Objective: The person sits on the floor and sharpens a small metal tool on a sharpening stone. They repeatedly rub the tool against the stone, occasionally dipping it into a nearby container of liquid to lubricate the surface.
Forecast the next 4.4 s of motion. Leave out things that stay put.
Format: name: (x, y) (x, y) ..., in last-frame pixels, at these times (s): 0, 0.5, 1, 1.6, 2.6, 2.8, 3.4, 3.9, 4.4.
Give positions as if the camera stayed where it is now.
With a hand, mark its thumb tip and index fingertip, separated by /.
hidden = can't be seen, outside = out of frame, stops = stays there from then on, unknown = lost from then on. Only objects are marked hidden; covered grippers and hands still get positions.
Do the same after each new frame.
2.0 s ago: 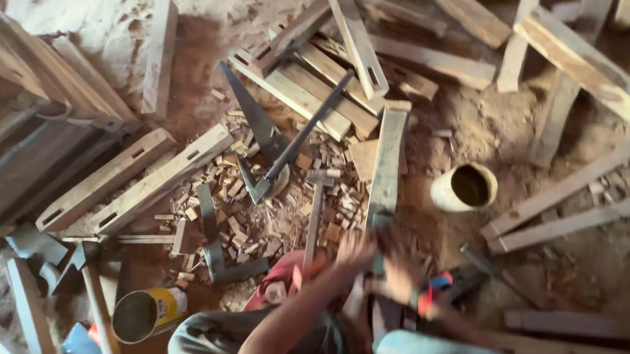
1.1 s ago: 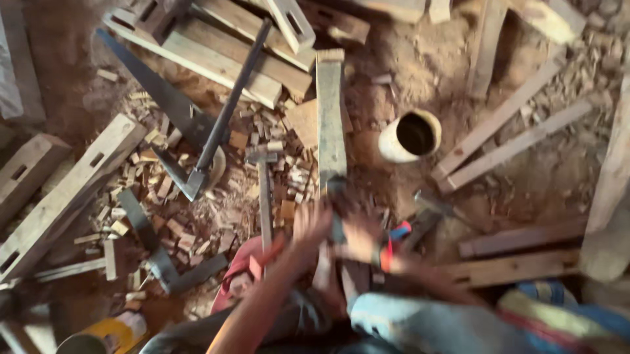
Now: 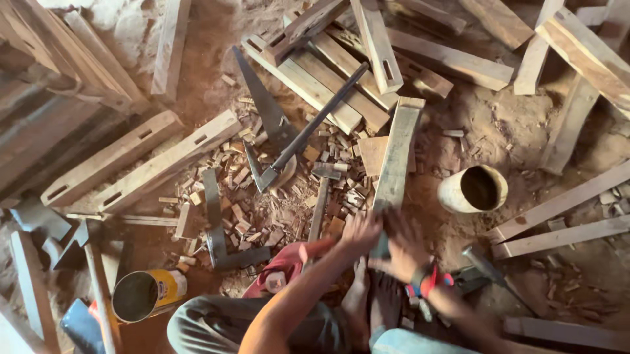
wide chisel with orange handle: (346, 238) (343, 256) (340, 265) (340, 267) (353, 245) (343, 271) (341, 277) (344, 257) (341, 235)
left hand: (376, 230)/(376, 220) (372, 247)/(378, 230) (369, 261)/(377, 239) (371, 259)/(377, 237) (378, 245)/(381, 233) (376, 262)/(379, 245) (375, 258)/(375, 251) (373, 255)/(378, 242) (367, 235)/(366, 228)
right hand: (368, 268)/(385, 224) (368, 282)/(383, 237) (366, 290)/(378, 242) (364, 290)/(380, 239) (375, 280)/(390, 233) (372, 294)/(381, 250) (369, 291)/(383, 249) (367, 284)/(385, 236) (364, 269)/(378, 220)

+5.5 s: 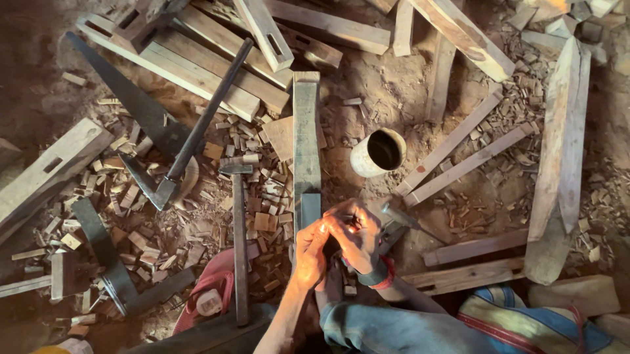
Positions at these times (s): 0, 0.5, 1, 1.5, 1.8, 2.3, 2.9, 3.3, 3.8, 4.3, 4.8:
wide chisel with orange handle: (323, 248) (330, 255) (331, 256) (302, 283) (302, 260) (379, 141) (274, 190) (269, 237) (284, 249) (306, 270) (310, 275)
left hand: (324, 225)/(341, 229) (325, 236)/(347, 245) (326, 240)/(350, 252) (304, 245)/(320, 251) (316, 238)/(315, 218) (398, 152)/(398, 147) (323, 182)/(322, 184) (291, 224)/(295, 214) (295, 246)/(293, 232) (318, 263)/(323, 252) (313, 272)/(323, 260)
right hand: (331, 217)/(333, 215) (344, 235)/(341, 228) (348, 238)/(345, 226) (376, 157)/(371, 150) (374, 143)/(376, 137) (429, 115)/(425, 106) (379, 143)/(371, 138) (371, 150)/(368, 147) (321, 215)/(311, 207) (322, 234)/(321, 236) (336, 264)/(340, 247)

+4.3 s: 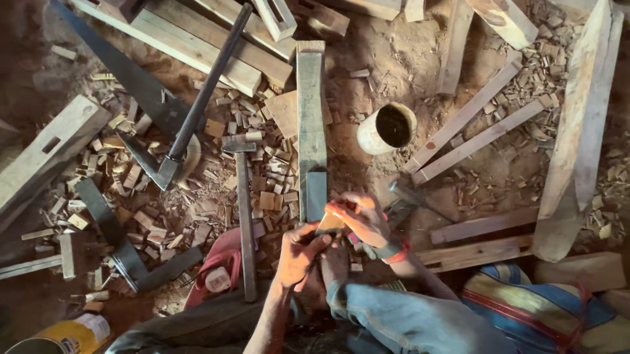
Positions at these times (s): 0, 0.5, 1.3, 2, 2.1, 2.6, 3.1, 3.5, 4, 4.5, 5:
wide chisel with orange handle: (316, 244) (320, 249) (324, 250) (269, 218) (269, 222) (266, 206) (269, 225) (265, 211) (270, 228) (271, 247) (270, 257)
left hand: (328, 238)/(332, 227) (324, 246)/(333, 235) (316, 236)/(332, 230) (299, 205)/(301, 188) (298, 213)/(300, 192) (297, 199)/(298, 186) (293, 215)/(299, 198) (293, 197)/(295, 184) (297, 212)/(301, 192) (299, 224)/(302, 208) (299, 231)/(308, 211)
right hand: (331, 209)/(330, 212) (346, 238)/(350, 222) (348, 232)/(342, 224) (320, 223)/(312, 200) (318, 241)/(312, 212) (310, 234)/(312, 208) (310, 243)/(311, 206) (307, 231)/(311, 192) (312, 240)/(314, 200) (310, 258)/(315, 215) (314, 271)/(314, 224)

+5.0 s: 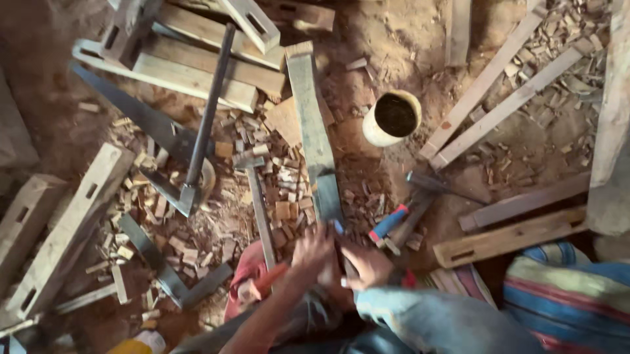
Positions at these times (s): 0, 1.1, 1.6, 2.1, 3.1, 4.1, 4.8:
wide chisel with orange handle: (295, 261) (285, 216) (288, 212) (287, 221) (292, 261) (289, 253) (287, 237)
left hand: (322, 231)/(329, 209) (315, 205)/(314, 194) (318, 205)/(317, 193) (314, 207)/(314, 194) (317, 238)/(322, 215) (315, 232)/(322, 216) (310, 226)/(313, 206)
right hand: (340, 271)/(332, 224) (333, 240)/(329, 195) (333, 235)/(330, 197) (327, 244)/(329, 211) (333, 272)/(328, 232) (327, 258)/(325, 216) (325, 250)/(328, 209)

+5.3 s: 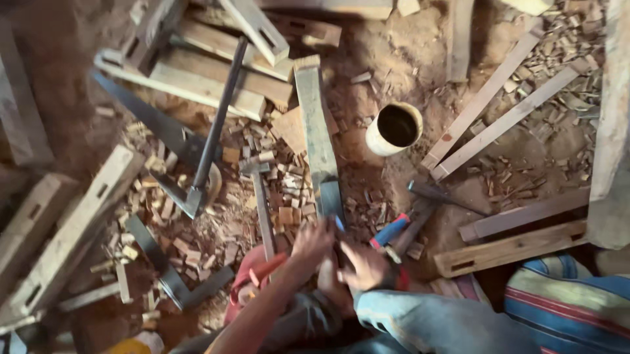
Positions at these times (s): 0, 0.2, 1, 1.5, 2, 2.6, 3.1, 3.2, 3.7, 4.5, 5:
wide chisel with orange handle: (295, 253) (292, 221) (292, 246) (288, 230) (289, 214) (296, 240) (296, 261) (295, 251) (293, 237) (296, 261) (289, 253)
left hand: (323, 233)/(328, 208) (319, 211)/(320, 196) (322, 228)/(326, 204) (316, 222)/(321, 196) (318, 207)/(323, 190) (324, 225)/(325, 208) (325, 237)/(331, 214) (323, 230)/(327, 211) (319, 222)/(325, 206) (322, 238)/(326, 217) (319, 230)/(322, 210)
right hand: (334, 265)/(331, 219) (331, 243)/(337, 216) (332, 266)/(331, 216) (328, 250)/(332, 208) (333, 244)/(334, 207) (330, 251)/(334, 222) (337, 250)/(332, 206) (336, 247)/(332, 202) (337, 258)/(335, 222) (333, 266)/(331, 219) (324, 256)/(330, 223)

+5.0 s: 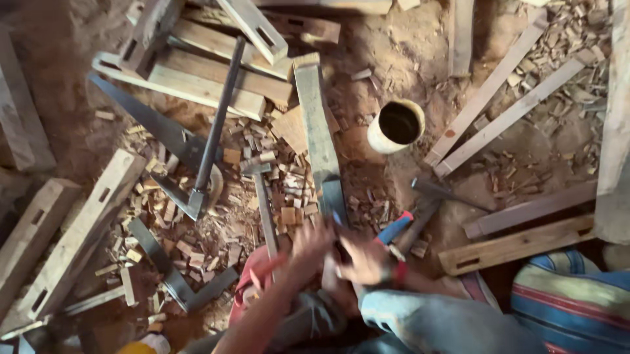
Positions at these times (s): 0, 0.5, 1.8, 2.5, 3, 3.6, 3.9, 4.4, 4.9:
wide chisel with orange handle: (293, 251) (291, 238) (296, 250) (293, 238) (299, 254) (303, 213) (332, 228) (348, 237) (355, 244)
left hand: (323, 227)/(326, 206) (317, 219)/(319, 199) (320, 230)/(322, 210) (321, 215)/(318, 207) (328, 229)/(329, 210) (306, 183)/(323, 188) (322, 209)/(342, 211) (341, 221)/(358, 225) (347, 229)/(368, 236)
right hand: (329, 253)/(334, 219) (331, 252)/(331, 214) (335, 260)/(336, 210) (330, 253)/(330, 208) (337, 265)/(338, 217) (338, 182)/(345, 146) (352, 200)/(340, 197) (351, 217)/(360, 211) (362, 229)/(365, 220)

